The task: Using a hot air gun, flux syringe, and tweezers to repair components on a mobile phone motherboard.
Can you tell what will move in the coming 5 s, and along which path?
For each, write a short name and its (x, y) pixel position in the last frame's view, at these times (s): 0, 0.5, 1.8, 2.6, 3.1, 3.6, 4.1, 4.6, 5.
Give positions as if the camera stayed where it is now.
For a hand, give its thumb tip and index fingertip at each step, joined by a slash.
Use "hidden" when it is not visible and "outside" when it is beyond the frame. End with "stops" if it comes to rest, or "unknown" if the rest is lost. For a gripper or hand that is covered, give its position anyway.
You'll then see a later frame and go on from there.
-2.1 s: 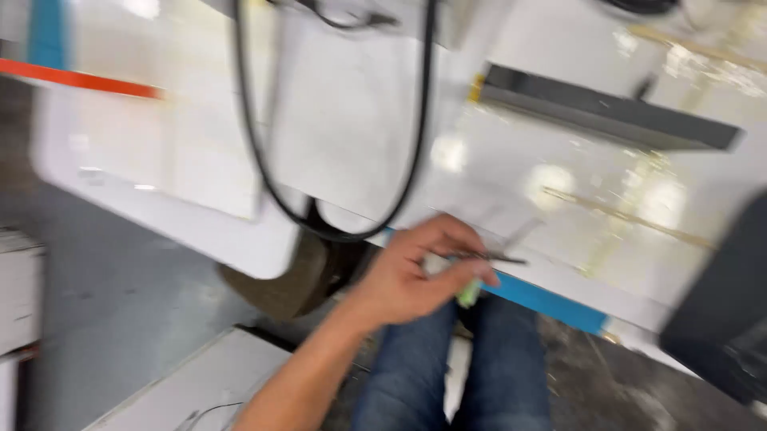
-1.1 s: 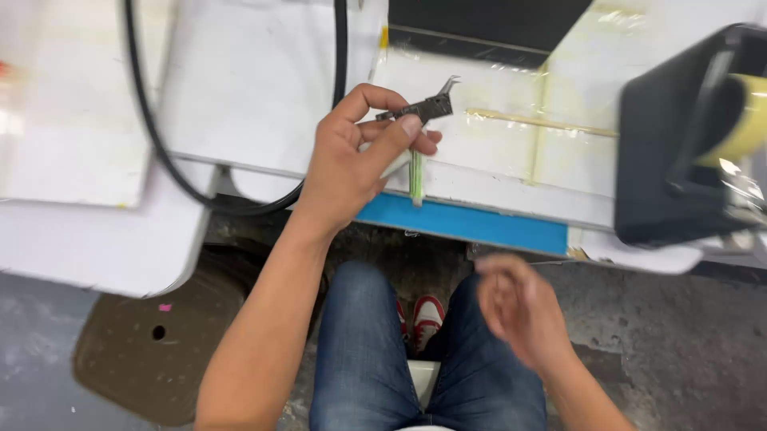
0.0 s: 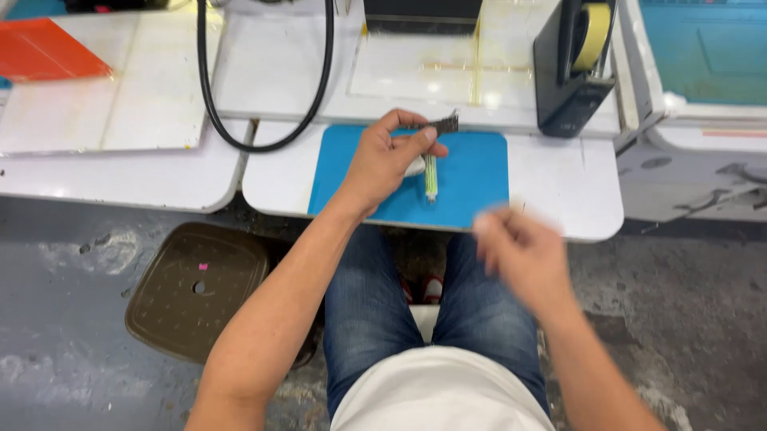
small phone motherboard: (439, 126) (429, 120) (433, 160) stops
green flux syringe: (430, 174) (493, 145) (478, 70) (454, 101) (455, 94) (446, 103) (444, 109) stops
curved metal tweezers: (452, 115) hidden (483, 66) (468, 102) (467, 105) (478, 79) (456, 72) (463, 73) (463, 73)
small clear plastic bag of parts: (413, 166) (396, 161) hidden (405, 134) hidden hidden hidden hidden hidden
left hand: (431, 129)/(431, 125) (422, 125)/(422, 122) (419, 150)/(431, 128) (440, 94)/(447, 80) (454, 81)/(466, 85) (454, 109)/(459, 97) (450, 103)/(453, 97) (452, 101)/(444, 94) (451, 103)/(446, 95)
right hand: (467, 212)/(472, 223) (485, 154)/(497, 113) (485, 65)/(472, 71) (469, 102)/(458, 102) (471, 109)/(459, 104) (494, 58)/(491, 66) (458, 73)/(462, 76) (449, 96)/(467, 79) (450, 96)/(470, 80)

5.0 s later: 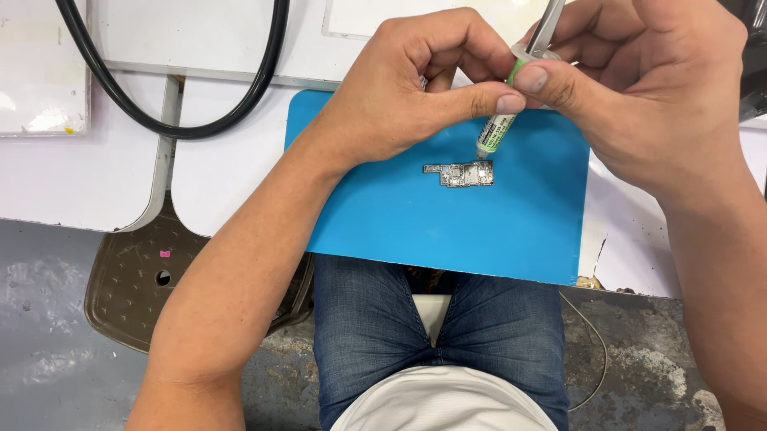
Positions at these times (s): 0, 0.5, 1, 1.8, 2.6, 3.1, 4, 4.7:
green flux syringe: (506, 104) (510, 105) (511, 121) (516, 138) (512, 138) (511, 136) (510, 125) (511, 135)
curved metal tweezers: (546, 26) (549, 24) (536, 41) (563, 71) (557, 74) (557, 72) (554, 66) (557, 71)
left hand: (521, 102)/(512, 82) (523, 104)/(516, 80) (523, 118)/(513, 100) (528, 134)/(520, 122) (525, 136)/(512, 124) (522, 132)/(514, 121) stops
right hand: (513, 74)/(556, 39) (516, 70)/(565, 45) (511, 96)/(552, 55) (532, 110)/(594, 28) (524, 107)/(586, 37) (522, 109)/(582, 35) (519, 99)/(576, 65) (524, 106)/(580, 40)

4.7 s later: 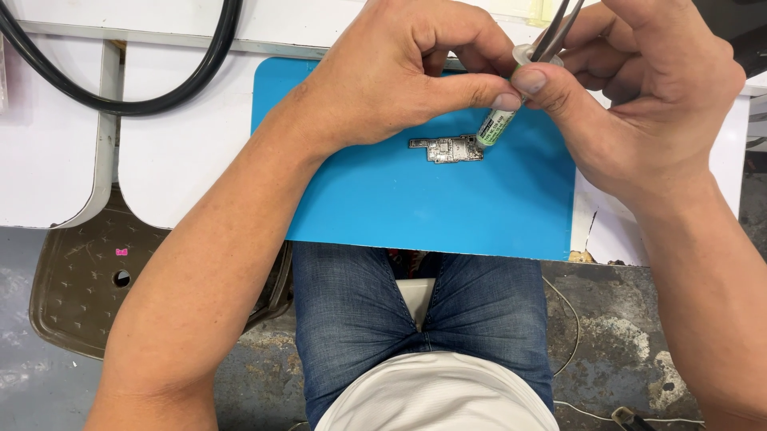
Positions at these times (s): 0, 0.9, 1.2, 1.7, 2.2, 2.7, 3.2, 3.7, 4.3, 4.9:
green flux syringe: (506, 103) (531, 73) (526, 70) (500, 91) (499, 109) (495, 109) outside outside outside outside
curved metal tweezers: (555, 31) outside outside outside (546, 30) (539, 41) outside outside outside hidden
left hand: (519, 95)/(511, 84) (523, 59)/(526, 38) (515, 25)/(514, 27) (514, 49)/(481, 48) (496, 13)/(467, 32) outside/(458, 8) outside outside outside outside
right hand: (519, 71)/outside (573, 7)/outside outside (510, 45)/outside (508, 72)/outside (505, 84)/outside outside outside outside outside

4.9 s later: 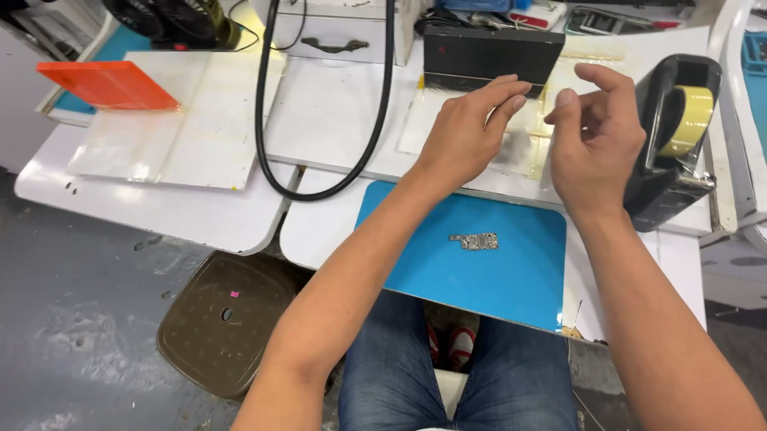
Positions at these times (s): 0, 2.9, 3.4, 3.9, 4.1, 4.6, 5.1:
curved metal tweezers: hidden hidden hidden (469, 227) (459, 232) (486, 198) (479, 189)
black hot air gun with hose: hidden (582, 222) (579, 210) (584, 150) (573, 151) (575, 145) (585, 148)
left hand: (520, 103)/(529, 88) outside (247, 2)/(253, 6) (477, 253)/(468, 222) (467, 259)/(458, 227) (488, 221)/(478, 202) (477, 194)/(485, 190)
right hand: (567, 93)/(576, 74) (539, 224)/(544, 203) (537, 221)/(540, 214) (544, 144)/(599, 109) (543, 132)/(569, 108) (547, 131)/(562, 108) unknown

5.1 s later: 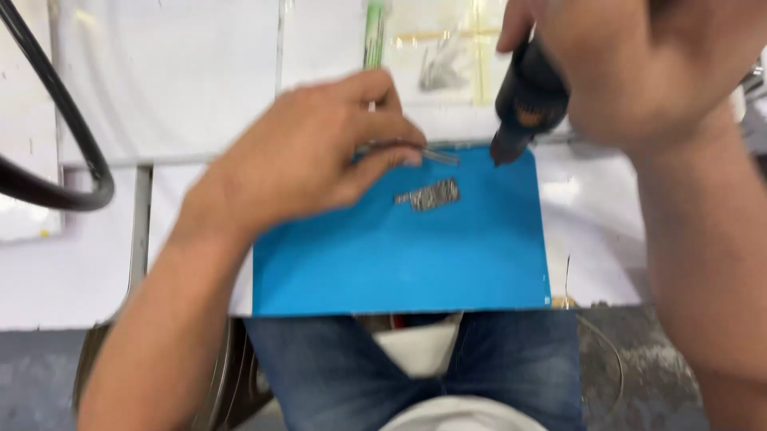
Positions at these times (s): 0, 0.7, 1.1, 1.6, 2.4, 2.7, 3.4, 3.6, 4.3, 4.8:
curved metal tweezers: (413, 151) (418, 196) (400, 145) (386, 161) (404, 153) (406, 147) (405, 164) (396, 164) (393, 174) (392, 171)
black hot air gun with hose: (581, 55) (606, 59) (602, 73) (573, 72) (580, 94) (577, 87) (570, 67) (536, 74) (493, 108) (489, 99)
left hand: (412, 160)/(422, 149) (421, 209)/(411, 188) (396, 158)/(381, 154) (388, 171)/(405, 165) (401, 170)/(406, 163) (402, 148)/(404, 144) (397, 176)/(403, 170) (401, 174)/(409, 166) (404, 180)/(411, 169) (398, 179)/(411, 173)

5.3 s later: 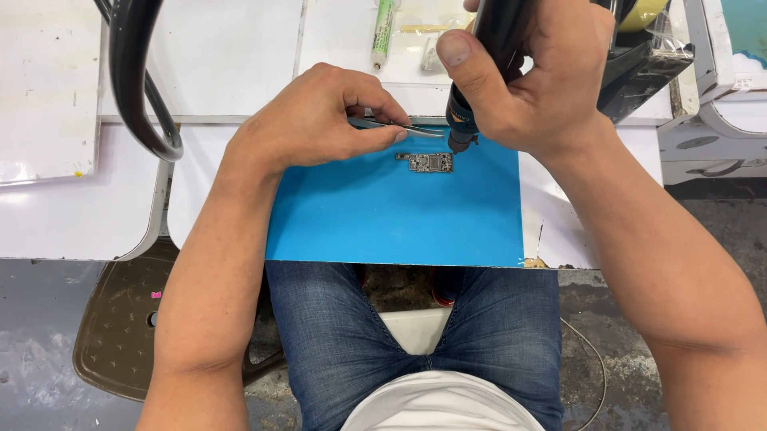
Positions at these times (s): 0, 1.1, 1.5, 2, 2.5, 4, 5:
right hand: (455, 39)/(480, 38) (443, 49)/(469, 24) (439, 54)/(468, 25) (437, 55)/(467, 21) (443, 50)/(474, 16) (440, 44)/(474, 12) (444, 44)/(479, 10)

